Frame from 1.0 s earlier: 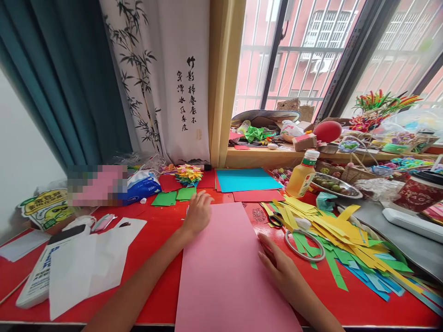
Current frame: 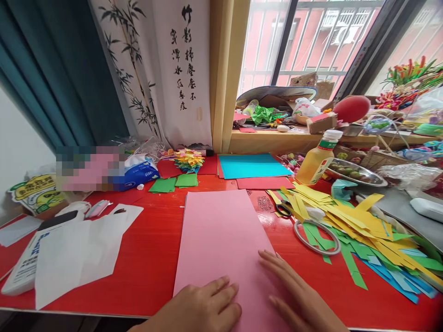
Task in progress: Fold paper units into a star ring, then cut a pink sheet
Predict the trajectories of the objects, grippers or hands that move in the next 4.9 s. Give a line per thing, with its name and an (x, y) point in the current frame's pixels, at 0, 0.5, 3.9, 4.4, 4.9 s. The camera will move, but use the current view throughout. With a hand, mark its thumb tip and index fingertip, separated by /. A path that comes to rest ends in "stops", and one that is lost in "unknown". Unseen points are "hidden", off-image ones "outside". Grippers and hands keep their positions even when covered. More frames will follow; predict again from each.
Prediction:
pink paper sheet: (223, 251) (224, 252) (221, 261) (224, 254) (228, 242)
left hand: (226, 315)/(236, 307) (227, 315)/(238, 307) (208, 197)/(209, 192) (191, 193)/(196, 191) (221, 247)/(229, 246)
right hand: (271, 297)/(260, 258) outside/(253, 299) unknown

